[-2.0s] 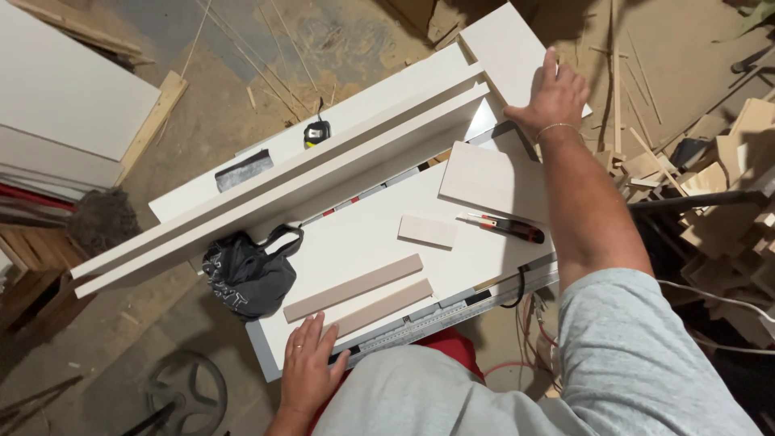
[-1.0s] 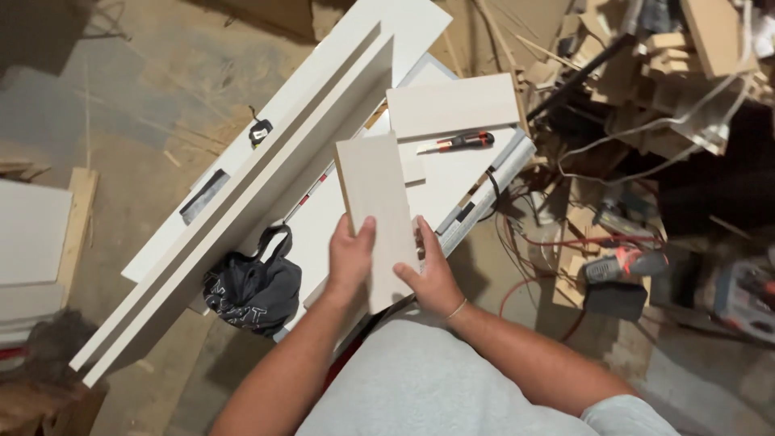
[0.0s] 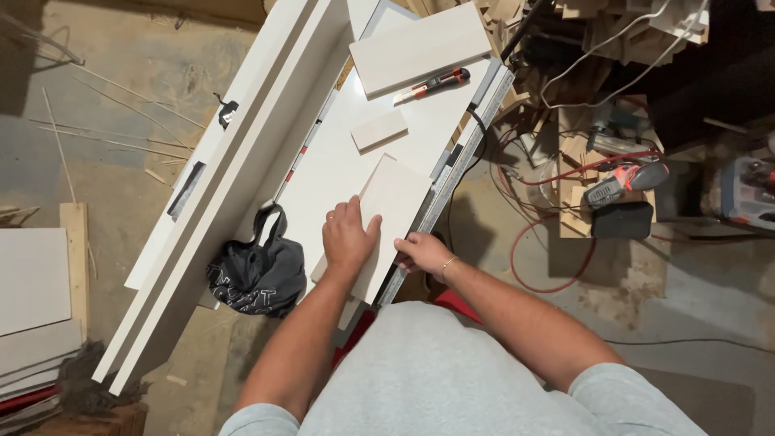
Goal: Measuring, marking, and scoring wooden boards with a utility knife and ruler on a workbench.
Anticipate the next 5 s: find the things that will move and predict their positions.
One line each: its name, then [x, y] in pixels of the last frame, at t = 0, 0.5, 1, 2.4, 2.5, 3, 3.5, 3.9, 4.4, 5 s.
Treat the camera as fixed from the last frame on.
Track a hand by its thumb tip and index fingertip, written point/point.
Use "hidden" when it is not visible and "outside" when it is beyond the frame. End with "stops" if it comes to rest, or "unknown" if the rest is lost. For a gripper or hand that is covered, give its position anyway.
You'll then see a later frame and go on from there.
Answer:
pale rectangular wooden board: [377, 228] [376, 221] [379, 214] [370, 213] [370, 214] [369, 213] [370, 211] [372, 209] [376, 208] [381, 209]
black and orange utility knife: [434, 86] [434, 86] [438, 90] [462, 197] [463, 196] [459, 197] stops
left hand: [378, 219]/[356, 200] [389, 211]/[362, 188] stops
right hand: [393, 243]/[400, 252] [424, 192]/[430, 195] [431, 91]/[429, 88] [455, 191]/[442, 183] [455, 191]/[442, 183] [449, 190]/[439, 183] [441, 187]/[431, 176] stops

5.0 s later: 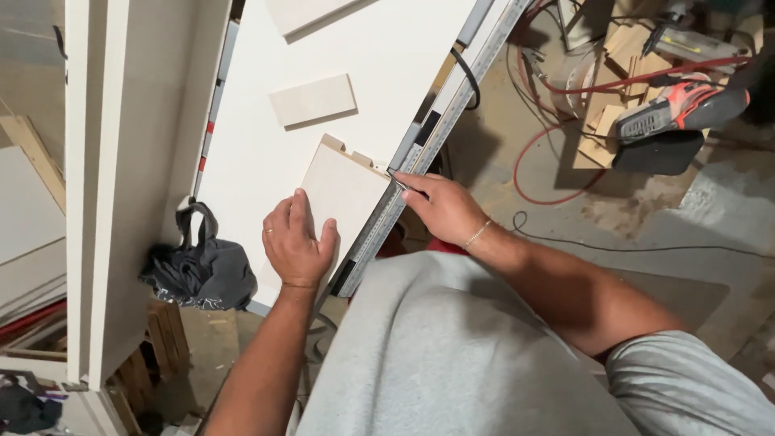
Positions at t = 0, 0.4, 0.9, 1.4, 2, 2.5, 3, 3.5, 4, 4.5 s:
pale rectangular wooden board: [327, 222] [325, 225] [322, 232] [326, 235] [336, 234] stops
black and orange utility knife: [424, 196] [439, 211] [417, 188] [459, 197] [448, 236] [417, 230] [424, 226] [421, 212] stops
left hand: [333, 219]/[299, 191] [336, 220]/[300, 190] [360, 239]/[317, 196] [355, 248]/[324, 206] [351, 214]/[318, 172] [352, 220]/[325, 177] stops
right hand: [404, 193]/[394, 175] [420, 184]/[415, 177] [390, 172]/[392, 180] [437, 188]/[446, 189] [446, 218]/[439, 210] [414, 212]/[409, 209] [417, 209]/[410, 207] [406, 215]/[400, 202] stops

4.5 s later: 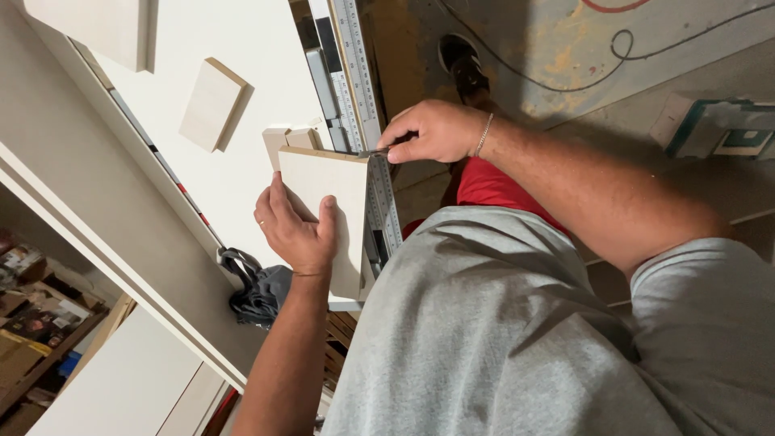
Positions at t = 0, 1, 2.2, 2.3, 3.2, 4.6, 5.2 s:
black and orange utility knife: [409, 140] [410, 142] [413, 142] [412, 140] [406, 145] [396, 162] [394, 161]
left hand: [331, 199]/[277, 175] [326, 202]/[294, 186] [359, 226]/[298, 193] stops

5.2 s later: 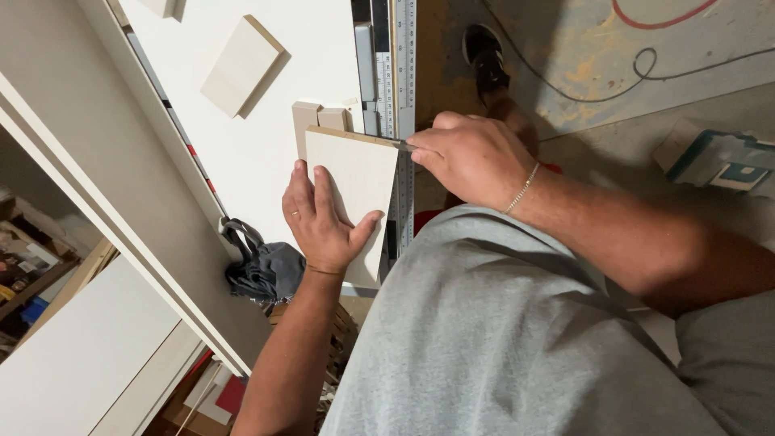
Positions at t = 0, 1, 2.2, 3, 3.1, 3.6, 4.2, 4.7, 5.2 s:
pale rectangular wooden board: [346, 206] [353, 211] [273, 321] [324, 360] [330, 365] [357, 350] [351, 368] [342, 397] [342, 360]
black and orange utility knife: [430, 150] [418, 143] [369, 430] outside outside outside outside outside outside
left hand: [383, 213]/[322, 167] [385, 214]/[324, 172] [281, 355]/[291, 299] [293, 380]/[363, 349] [299, 384]/[363, 352] [325, 367]/[382, 342] [324, 381]/[390, 361] [310, 407]/[383, 390] [333, 376]/[404, 369]
right hand: [416, 150]/[407, 145] [389, 158]/[401, 153] [356, 428]/[332, 421] outside outside outside [385, 430]/[342, 427] outside outside

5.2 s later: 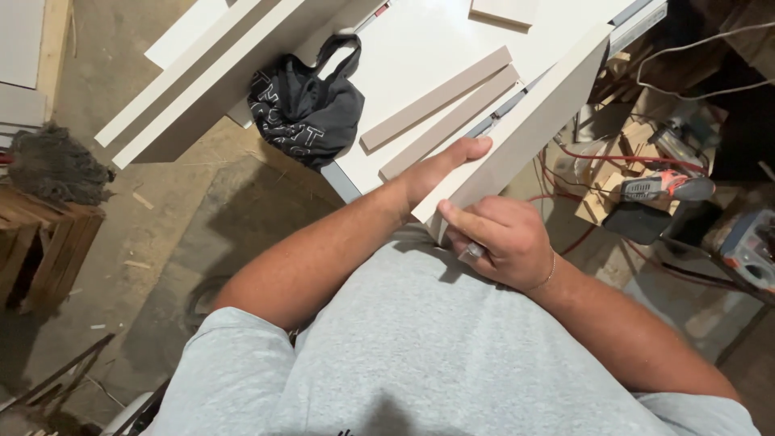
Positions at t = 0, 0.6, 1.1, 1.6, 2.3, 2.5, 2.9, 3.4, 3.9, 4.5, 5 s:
pale rectangular wooden board: [518, 131] [467, 80] [454, 116] [452, 113] [457, 106] stops
black and orange utility knife: [477, 252] [539, 213] [505, 209] [552, 139] [555, 101] [556, 116] [542, 129] [520, 146] [547, 110] [549, 104] [546, 114]
left hand: [485, 141]/[503, 189] [451, 143]/[435, 74] [447, 164]/[444, 108] [460, 129]/[457, 82] stops
right hand: [454, 232]/[443, 211] [542, 186]/[527, 179] [508, 187]/[500, 188] [541, 122]/[533, 123] [544, 91]/[537, 95] [535, 94]/[531, 99] [524, 99]/[519, 108] [503, 120]/[497, 125] [535, 95]/[536, 104] [536, 91]/[532, 94] [530, 101]/[525, 101]

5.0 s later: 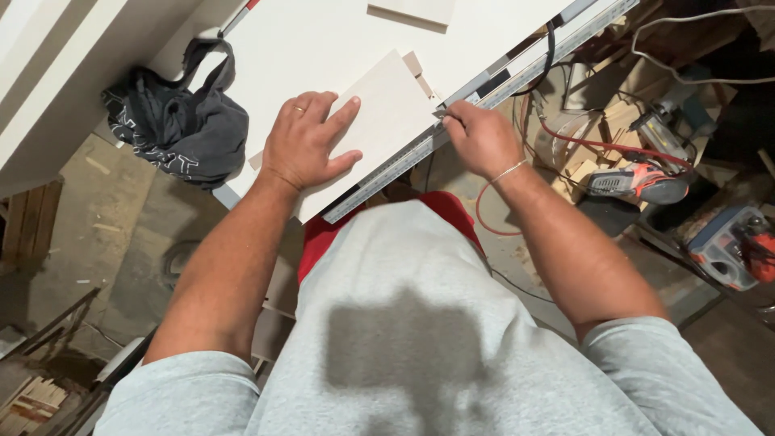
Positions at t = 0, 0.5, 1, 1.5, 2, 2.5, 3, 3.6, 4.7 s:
black and orange utility knife: [466, 139] [452, 167] [442, 171] [416, 190] [372, 221] [324, 256] [366, 253] [453, 160] [448, 169]
right hand: [445, 124]/[445, 119] [439, 124]/[434, 135] [437, 128]/[429, 136] [412, 144]/[407, 157] [366, 179]/[362, 191] [313, 219]/[309, 231] [366, 215]/[355, 221] [445, 129]/[441, 144] [439, 127]/[434, 144]

